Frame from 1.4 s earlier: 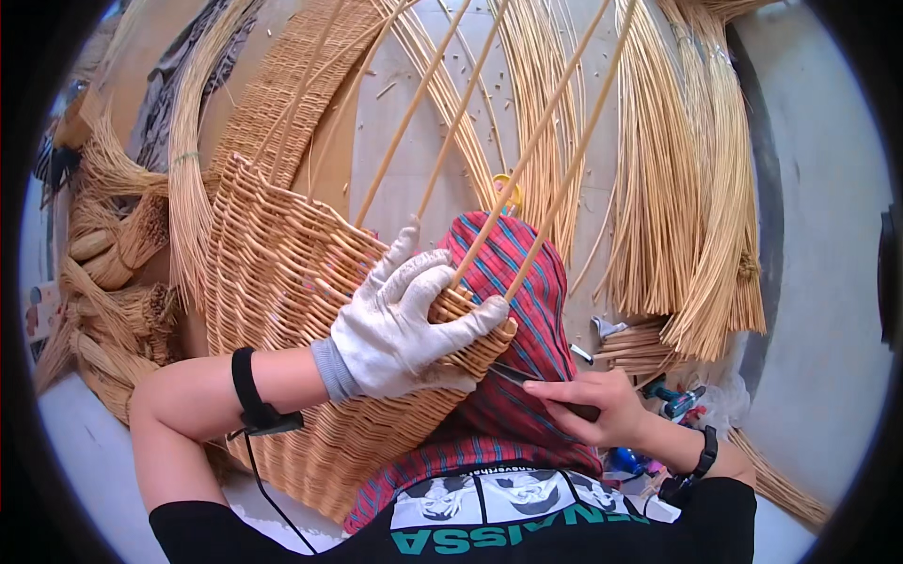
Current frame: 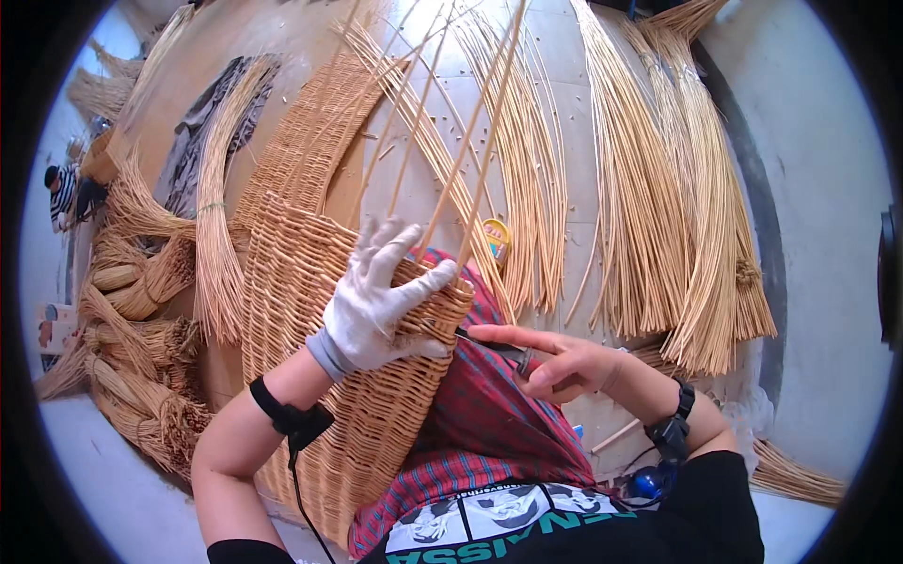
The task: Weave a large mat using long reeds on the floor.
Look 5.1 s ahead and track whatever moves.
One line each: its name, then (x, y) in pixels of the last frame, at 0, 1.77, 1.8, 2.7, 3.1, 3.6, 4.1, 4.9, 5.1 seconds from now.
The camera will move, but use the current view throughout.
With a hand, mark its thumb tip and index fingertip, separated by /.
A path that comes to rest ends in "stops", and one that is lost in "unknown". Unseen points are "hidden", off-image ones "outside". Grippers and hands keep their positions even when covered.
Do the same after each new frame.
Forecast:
woven wicker panel: (339, 352) (309, 352) (310, 355) (327, 354) (329, 338) (331, 330) (324, 337) (323, 353) (327, 362)
awl with wooden handle: (514, 358) (521, 363) (521, 363) (521, 363) (521, 363) (512, 345) (540, 339) (570, 352) (577, 328)
long pale reed: hidden (640, 236) (653, 233) (659, 369) (657, 375) (630, 361) (608, 381) (626, 360) (647, 339)
left hand: (439, 363)/(450, 270) (420, 368)/(426, 312) (420, 368)/(425, 311) (421, 373)/(427, 311) (420, 376)/(427, 317) (422, 374)/(431, 319) (426, 372)/(427, 311) (429, 363)/(425, 298) (428, 350)/(431, 287)
right hand: (529, 386)/(476, 334) (597, 327)/(595, 321) (587, 330)/(590, 319) (560, 355)/(568, 348) (557, 366)/(567, 360) (517, 336)/(490, 321) (531, 350)/(544, 335) (572, 333)/(539, 355) (585, 305)/(541, 317)

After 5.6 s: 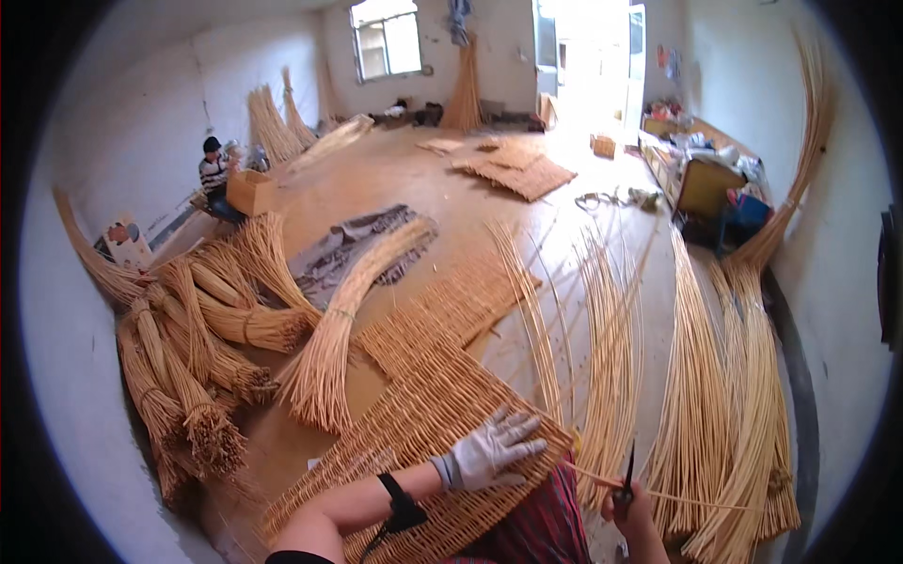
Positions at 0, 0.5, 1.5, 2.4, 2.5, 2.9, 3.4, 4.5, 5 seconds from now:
woven wicker panel: (416, 458) (422, 452) (413, 454) (423, 443) (428, 440) (421, 444) (414, 448) (407, 470) (407, 470)
awl with wooden handle: (625, 491) (633, 470) hidden (655, 440) (666, 441) (683, 442) (647, 434) hidden hidden
long pale reed: (677, 498) (687, 469) (610, 469) (726, 494) (740, 509) (733, 536) (606, 502) (727, 549) (727, 549)
left hand: (523, 482)/(547, 441) (528, 467)/(548, 427) (531, 472)/(549, 429) (528, 469)/(532, 426) (526, 475)/(531, 421) (531, 473)/(536, 432) (534, 476)/(537, 440) unknown
right hand: (633, 476)/(604, 482) (641, 458)/(617, 466) (556, 515)/(542, 517) (623, 458)/(630, 421) (634, 453)/(641, 417) (654, 448)/(659, 428) (621, 444)/(624, 429) unknown

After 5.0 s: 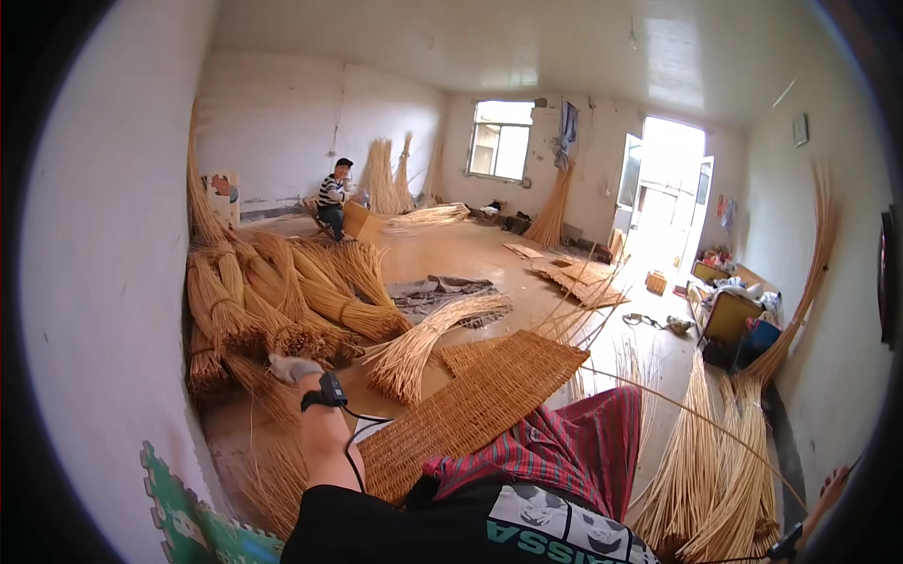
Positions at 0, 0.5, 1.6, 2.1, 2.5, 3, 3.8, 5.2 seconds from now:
woven wicker panel: (473, 409) (473, 409) (473, 409) (498, 396) (492, 408) (485, 406) (473, 411) (501, 419)
awl with wooden handle: hidden hidden hidden hidden (626, 401) (641, 430) (640, 438) (616, 416)
long pale reed: (705, 417) (705, 417) (705, 417) (715, 389) (686, 440) (672, 489) (619, 464) (671, 469)
left hand: (279, 347)/(275, 360) (309, 372)/(316, 379) (272, 302)/(278, 277) (522, 345)/(523, 330) (559, 402)/(571, 374) (576, 410)/(591, 385) (577, 403)/(588, 381) (577, 407)/(598, 382)

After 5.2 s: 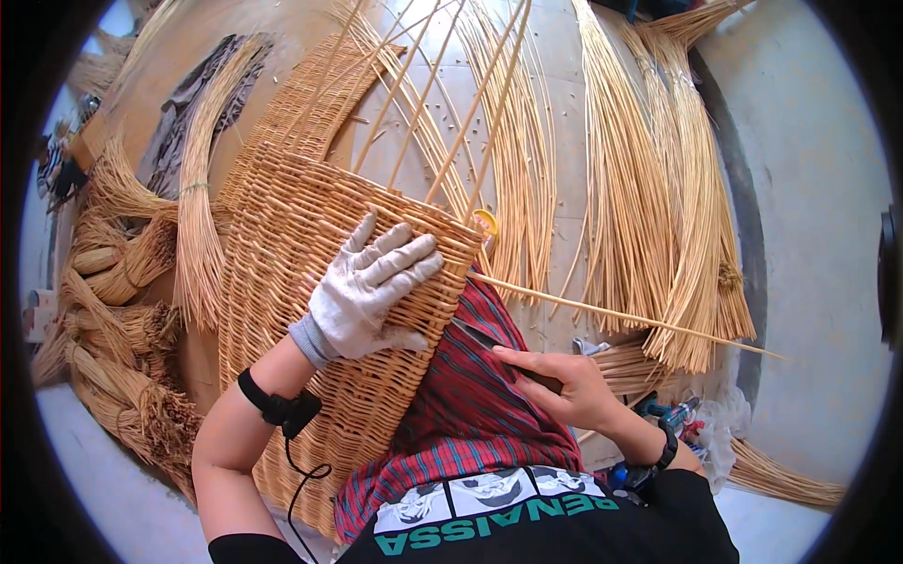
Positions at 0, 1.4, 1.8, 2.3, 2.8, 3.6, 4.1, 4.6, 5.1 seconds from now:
woven wicker panel: (332, 317) (336, 308) (332, 311) (313, 333) (313, 334) (318, 324) stops
awl with wooden handle: (511, 360) (493, 356) (495, 369) (496, 360) (496, 360) (496, 360) (486, 356) (484, 357) (556, 319)
long pale reed: (628, 317) (646, 373) (626, 352) (623, 332) (621, 330) (628, 320) (633, 314) (639, 308) (639, 299)
long pale reed: hidden hidden hidden hidden (445, 215) (614, 378) (605, 380) (609, 376) (589, 380)
left hand: (424, 345)/(437, 256) (418, 370)/(448, 280) (423, 361)/(446, 264) (397, 362)/(395, 269) (402, 361)/(400, 268) unknown
right hand: (519, 387)/(498, 352) (500, 389)/(468, 354) (509, 400)/(462, 345) (492, 285)/(493, 282) (481, 317)/(479, 314) (554, 357)/(574, 359) (513, 347)/(486, 337) (504, 344)/(475, 329) (544, 333)/(558, 323)

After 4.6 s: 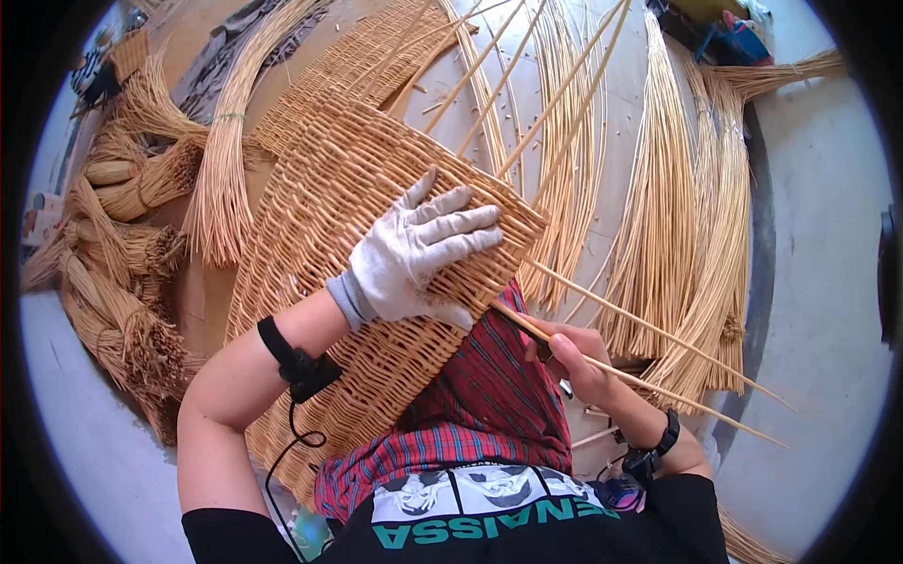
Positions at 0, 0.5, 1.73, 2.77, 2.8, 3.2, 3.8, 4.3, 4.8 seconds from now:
woven wicker panel: (360, 275) (357, 284) (363, 286) (381, 255) (382, 253) (368, 272) (354, 292) (345, 242) (334, 240)
awl with wooden handle: (539, 343) (598, 322) (511, 382) (509, 368) (509, 366) (500, 390) (546, 334) stops
long pale reed: (660, 331) (667, 331) (675, 340) (661, 338) (661, 338) (659, 348) (667, 256) (674, 256) (696, 267)
long pale reed: (642, 382) (629, 382) (613, 383) (604, 380) (606, 381) (601, 387) (637, 336) (632, 314) (641, 319)
left hand: (464, 332)/(495, 233) (462, 327)/(492, 230) (436, 370)/(479, 264) (436, 369)/(485, 280) (436, 370)/(485, 280) (433, 372)/(491, 270) (395, 355)/(410, 265) (431, 321)/(448, 253) (431, 316)/(449, 257)
right hand: (554, 334)/(522, 316) (578, 334)/(592, 328) (519, 406)/(505, 374) (505, 402)/(485, 366) (504, 401)/(485, 363) (503, 419)/(469, 356) (508, 291)/(504, 285) (474, 283)/(483, 281) (494, 276)/(503, 272)

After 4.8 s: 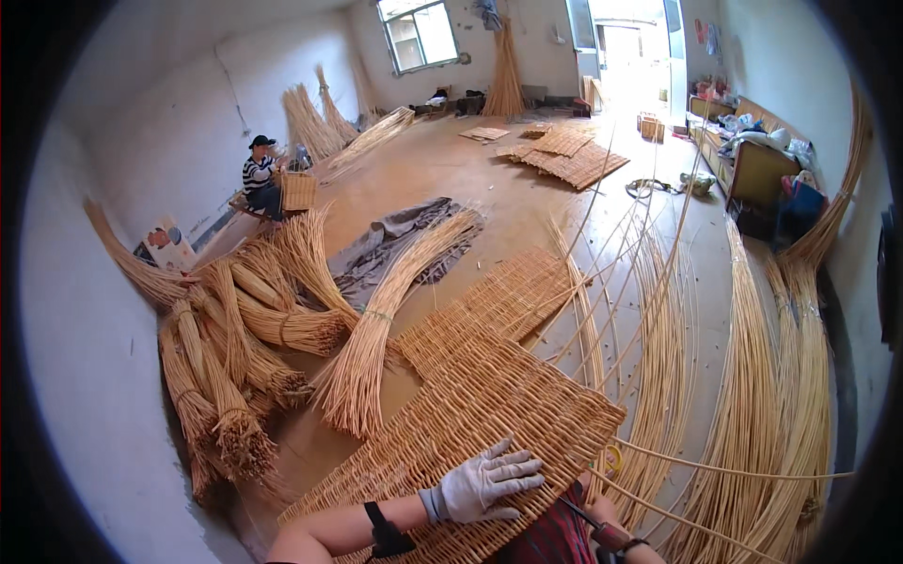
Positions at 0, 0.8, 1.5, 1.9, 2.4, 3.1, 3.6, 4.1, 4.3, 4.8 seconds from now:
woven wicker panel: (466, 451) (465, 462) (488, 472) (491, 464) (494, 458) (490, 460) stops
awl with wooden handle: (595, 526) (595, 526) (595, 526) (595, 526) (596, 517) (596, 526) (603, 537) (576, 556) stops
long pale reed: (734, 471) (744, 471) (741, 476) (736, 473) (730, 473) (715, 473) (714, 474) (727, 473) (727, 472) (718, 470)
long pale reed: (684, 520) (697, 520) (704, 529) (691, 525) (686, 522) (677, 522) (689, 528) (689, 522) (687, 521) (682, 519)
long pale reed: hidden (716, 545) outside outside outside (695, 556) (662, 561) (676, 562) stops
left hand: (520, 516)/(545, 478) (522, 509)/(544, 474) (512, 523)/(545, 479) (513, 523)/(549, 481) (511, 526)/(549, 483) (517, 524)/(552, 483) (517, 522)/(550, 481) (514, 534)/(553, 477) stops
right hand: (581, 503)/(590, 501) (643, 553)/(652, 546) outside (635, 553)/(646, 553) (604, 523)/(587, 511) (603, 520)/(582, 507) (600, 559)/(605, 552) outside/(567, 554) stops

